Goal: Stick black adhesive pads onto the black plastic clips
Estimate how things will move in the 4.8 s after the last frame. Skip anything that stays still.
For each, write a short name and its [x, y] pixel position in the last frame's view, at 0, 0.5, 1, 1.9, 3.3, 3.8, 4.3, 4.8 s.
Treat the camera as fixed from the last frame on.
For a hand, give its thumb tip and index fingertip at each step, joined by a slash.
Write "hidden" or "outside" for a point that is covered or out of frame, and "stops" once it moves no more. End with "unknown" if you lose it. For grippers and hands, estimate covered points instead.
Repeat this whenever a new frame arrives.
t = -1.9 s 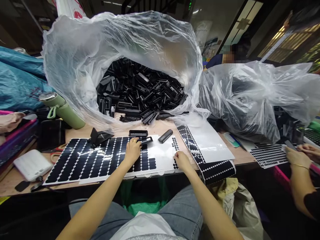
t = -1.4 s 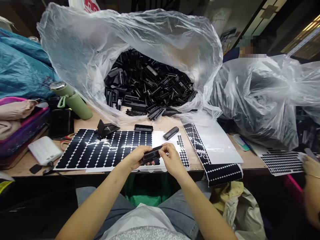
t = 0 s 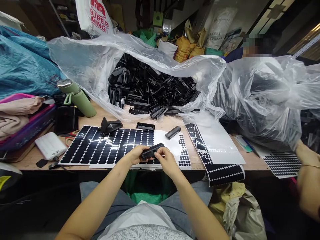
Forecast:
black plastic clip: [153, 151] [153, 158] [153, 158] hidden [157, 151] stops
black plastic clip: [146, 127] [146, 127] [146, 127] hidden [155, 159] [155, 161] [156, 160] [156, 157]
left hand: [150, 148]/[153, 152] [157, 151]/[158, 154] [158, 152]/[159, 155] unknown
right hand: [157, 153]/[157, 156] [158, 155]/[159, 159] [159, 156]/[160, 159] [160, 159]/[162, 158] [171, 154]/[171, 157] [171, 155]/[172, 160] [177, 151]/[178, 151] [181, 161]/[181, 163]

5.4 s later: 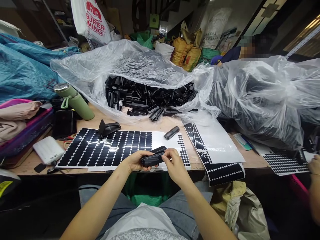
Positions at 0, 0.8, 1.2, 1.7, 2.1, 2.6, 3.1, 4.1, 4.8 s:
black plastic clip: [158, 151] [160, 151] [158, 178] hidden hidden hidden hidden hidden hidden
black plastic clip: [153, 159] [155, 161] [157, 182] hidden hidden hidden hidden hidden hidden
black plastic clip: [171, 133] [171, 133] [171, 133] [174, 132] [169, 133] [165, 144] [160, 150] [155, 151] [154, 151]
left hand: [153, 153]/[157, 159] [156, 155]/[159, 161] [162, 186]/[162, 174] [173, 136]/[169, 130] [167, 139]/[164, 132] [165, 149]/[165, 141] [162, 155]/[160, 146] [153, 155]/[152, 148] [152, 155]/[152, 148]
right hand: [165, 155]/[164, 159] [164, 156]/[164, 160] [173, 158]/[177, 157] [181, 144]/[181, 144] [179, 141]/[179, 141] [173, 143]/[172, 145] [169, 148]/[168, 150] [157, 160]/[159, 156] [157, 153]/[156, 154]

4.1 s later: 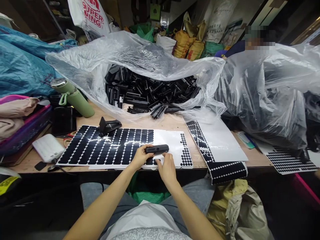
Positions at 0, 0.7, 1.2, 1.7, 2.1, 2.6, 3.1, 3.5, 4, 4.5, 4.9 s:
black plastic clip: [157, 149] [155, 149] [155, 149] [156, 150] [157, 150] [158, 150] [157, 149] [157, 149] [158, 150] [160, 156] [158, 154]
left hand: [154, 153]/[153, 146] [154, 154]/[153, 146] [153, 154]/[153, 146] [154, 155]/[154, 148] [154, 156]/[156, 148] [156, 156]/[159, 149] [155, 153]/[156, 146] [155, 154]/[157, 146] [155, 155]/[159, 147] [158, 159]/[164, 151] [157, 158]/[157, 150]
right hand: [159, 158]/[161, 154] [159, 151]/[158, 152] [161, 151]/[160, 152] [161, 153]/[159, 152] [163, 154]/[161, 151] [162, 151]/[161, 151] [162, 149]/[162, 147] [162, 151]/[160, 149] [165, 149]/[162, 147] [162, 150]/[163, 151] [166, 149]/[166, 150]

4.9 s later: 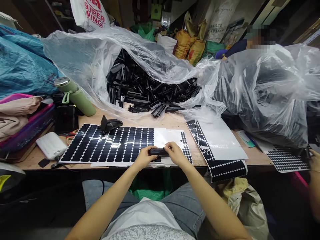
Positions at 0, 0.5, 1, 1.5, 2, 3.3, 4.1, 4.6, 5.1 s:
black plastic clip: [159, 152] [158, 152] [157, 147] [157, 147] [160, 149] [161, 163] hidden hidden hidden
black plastic clip: hidden hidden hidden hidden hidden hidden hidden [129, 101] [150, 147]
left hand: [158, 156]/[158, 148] [158, 156]/[157, 148] [155, 152]/[154, 145] [155, 152]/[154, 144] [163, 155]/[161, 146] [160, 170]/[163, 158] [132, 111]/[134, 110] [136, 107]/[136, 105] [151, 141]/[155, 146]
right hand: [166, 147]/[166, 148] [164, 150]/[164, 152] [162, 154]/[163, 154] [162, 157]/[161, 157] [164, 148]/[165, 151] [167, 152]/[174, 148] [183, 135]/[182, 134] [182, 132]/[181, 132] [163, 141]/[162, 144]

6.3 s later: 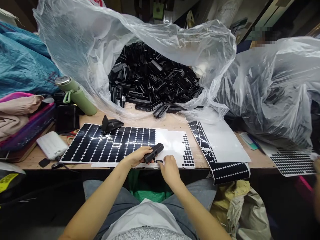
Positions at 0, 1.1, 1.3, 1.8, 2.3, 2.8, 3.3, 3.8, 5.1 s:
black plastic clip: [154, 153] [154, 152] [153, 152] [154, 161] [156, 163] [157, 164] [157, 165] [158, 176] hidden
clear plastic bag of black clips: [143, 64] [143, 64] [143, 64] [143, 64] [143, 64] [143, 64] [143, 64] [143, 64] [153, 32]
left hand: [155, 149]/[156, 153] [154, 148]/[155, 153] [154, 147]/[155, 154] [158, 155]/[158, 159] [161, 156]/[161, 162] [162, 157]/[163, 163] [163, 157]/[163, 164] [160, 169]/[158, 180] [148, 122]/[147, 116]
right hand: [163, 159]/[163, 159] [162, 161]/[163, 160] [162, 162]/[161, 163] [160, 159]/[161, 163] [162, 160]/[162, 164] [164, 161]/[163, 165] [164, 161]/[164, 165] [166, 159]/[171, 156] [198, 51]/[196, 61]

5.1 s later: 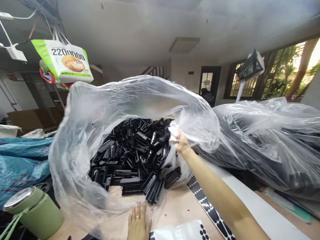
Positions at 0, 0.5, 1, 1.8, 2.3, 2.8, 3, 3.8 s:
black plastic clip: hidden hidden hidden outside [177, 239] outside outside outside
clear plastic bag of black clips: [133, 147] [126, 151] [119, 155] [123, 172] stops
left hand: [147, 220]/[145, 205] [144, 230]/[144, 233] outside outside outside outside outside outside

